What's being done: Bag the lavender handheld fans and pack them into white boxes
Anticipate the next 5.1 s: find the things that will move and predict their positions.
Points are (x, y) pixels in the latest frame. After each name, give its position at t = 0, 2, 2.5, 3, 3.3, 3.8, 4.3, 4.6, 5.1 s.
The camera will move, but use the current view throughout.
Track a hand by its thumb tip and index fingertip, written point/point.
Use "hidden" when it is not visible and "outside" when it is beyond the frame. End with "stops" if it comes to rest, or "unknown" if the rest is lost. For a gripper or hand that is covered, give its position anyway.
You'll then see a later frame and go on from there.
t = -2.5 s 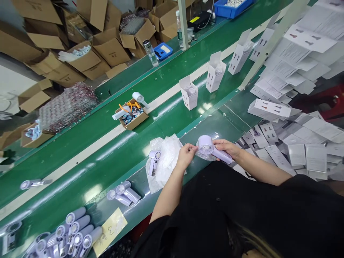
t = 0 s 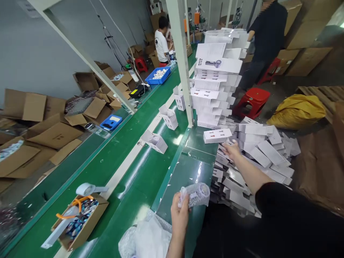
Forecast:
lavender handheld fan: outside outside outside outside outside (172, 228) (171, 236) (173, 229) (166, 253)
translucent white bag: hidden hidden hidden hidden hidden hidden hidden (151, 242) (144, 256)
white fan box: (217, 135) hidden hidden (148, 157) stops

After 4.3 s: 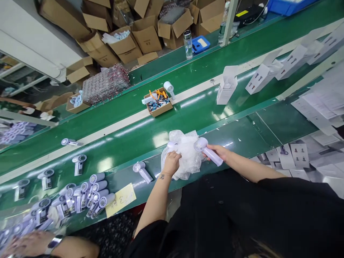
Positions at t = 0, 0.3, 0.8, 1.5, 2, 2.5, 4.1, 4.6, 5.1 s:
lavender handheld fan: (209, 151) (209, 150) (209, 153) (203, 167) (216, 161) (244, 168) (249, 134) (236, 139) (223, 143)
translucent white bag: hidden (191, 144) (192, 145) (187, 152) (206, 150) (224, 141) (250, 131) (236, 136) (223, 140)
white fan box: hidden hidden hidden hidden hidden hidden hidden (325, 108) (307, 112)
left hand: (178, 159)/(182, 159) (194, 150)/(191, 148) (188, 145)/(190, 145) (190, 151)/(194, 147) (199, 153)/(202, 149) (231, 160)/(233, 158) (252, 130)/(244, 127) unknown
right hand: (207, 146)/(204, 149) (207, 145)/(204, 148) (206, 150)/(205, 147) (198, 166)/(199, 159) (212, 159)/(215, 150) (234, 159)/(234, 153) (304, 108)/(307, 111) (312, 122)/(310, 126) (291, 122)/(294, 126)

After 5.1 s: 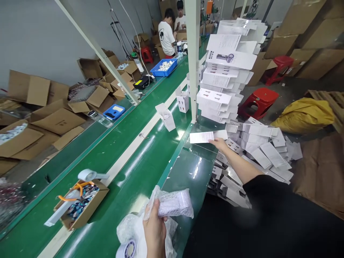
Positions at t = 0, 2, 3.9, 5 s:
lavender handheld fan: outside outside outside (185, 220)
white fan box: (204, 137) (123, 205) stops
left hand: (158, 199)/(156, 198) (134, 254)/(137, 253) outside (135, 255)/(136, 254)
right hand: (208, 141)/(211, 141) (143, 176)/(141, 166) outside/(140, 249) (177, 231)/(174, 232)

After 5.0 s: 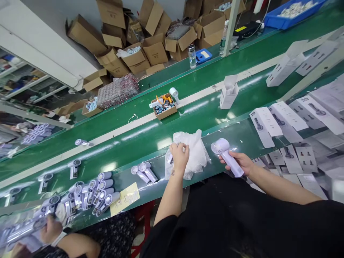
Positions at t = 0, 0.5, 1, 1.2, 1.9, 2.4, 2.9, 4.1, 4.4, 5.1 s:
lavender handheld fan: (227, 156) (213, 163) (217, 166) (215, 168) (218, 175) (221, 167) hidden (218, 148) (203, 147) (217, 134)
translucent white bag: hidden (203, 158) (202, 154) (200, 152) (199, 153) (205, 138) (214, 152) (217, 147) (202, 146) (217, 133)
white fan box: (264, 125) (264, 125) (264, 125) (264, 125) (264, 125) (264, 125) (264, 125) (267, 112) (247, 108) (215, 142)
left hand: (188, 146)/(187, 147) (195, 158)/(196, 159) (206, 164)/(204, 161) (197, 159)/(195, 159) (207, 173)/(209, 170) (203, 159)/(205, 158) (149, 191)/(146, 181) (216, 143)/(210, 141) (196, 144)/(191, 141) (217, 135)/(213, 134)
right hand: (227, 153)/(220, 153) (214, 166)/(210, 162) (220, 167)/(212, 164) (217, 173)/(211, 166) (211, 171)/(209, 159) (218, 158)/(217, 157) unknown

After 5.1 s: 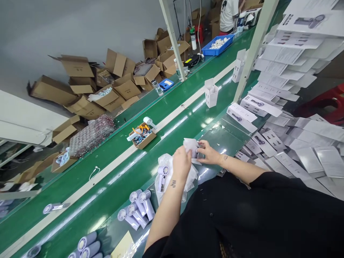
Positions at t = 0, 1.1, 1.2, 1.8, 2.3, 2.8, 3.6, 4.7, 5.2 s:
lavender handheld fan: (162, 178) (163, 178) (163, 176) (197, 150) (211, 155) (213, 162) (203, 173) (220, 151) (204, 152)
translucent white bag: hidden hidden hidden hidden hidden (185, 164) (182, 159) (218, 154) (204, 149)
white fan box: (196, 155) (202, 110) (203, 110) (208, 102) stops
left hand: (190, 149)/(187, 149) (166, 185)/(160, 186) (165, 182)/(162, 185) (191, 181)/(192, 179) (171, 160)/(171, 163) (195, 175)/(196, 174) (185, 167)/(187, 168) (212, 152)/(210, 149) (196, 146)/(195, 148)
right hand: (198, 160)/(197, 152) (195, 107)/(195, 102) (197, 111)/(195, 107) (193, 149)/(192, 146) (209, 154)/(208, 154) (211, 162)/(212, 158) (199, 173)/(196, 169) (224, 148)/(227, 150) (248, 123)/(243, 124)

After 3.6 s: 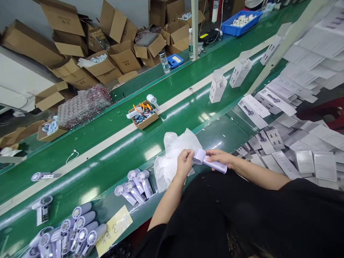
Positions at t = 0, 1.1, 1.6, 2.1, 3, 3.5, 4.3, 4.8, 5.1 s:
lavender handheld fan: (209, 161) (249, 135) (224, 129) (231, 113) (221, 134) hidden hidden hidden hidden
lavender handheld fan: (145, 183) (145, 183) (145, 183) (145, 183) (145, 183) (145, 183) (188, 145) (203, 158) (203, 151)
translucent white bag: (189, 145) (231, 144) (213, 137) (212, 122) (214, 137) (204, 97) hidden hidden hidden
translucent white bag: hidden hidden hidden hidden (180, 135) (180, 135) (180, 135) (185, 131) (191, 141)
white fan box: (254, 110) (254, 110) (252, 108) (219, 119) (210, 138) (204, 103) (208, 94) stops
left hand: (192, 153)/(193, 154) (227, 141)/(222, 138) (206, 133)/(203, 135) (201, 121)/(198, 124) (219, 148)/(218, 145) (157, 155)/(158, 154) (178, 148)/(182, 152) (181, 137)/(182, 138) (190, 143)/(190, 145)
right hand: (207, 160)/(203, 156) (239, 138)/(240, 141) (261, 117)/(255, 117) (222, 117)/(219, 116) (227, 142)/(219, 129) (204, 107)/(205, 95) (183, 140)/(182, 142) (199, 154)/(195, 146) (201, 150)/(198, 145)

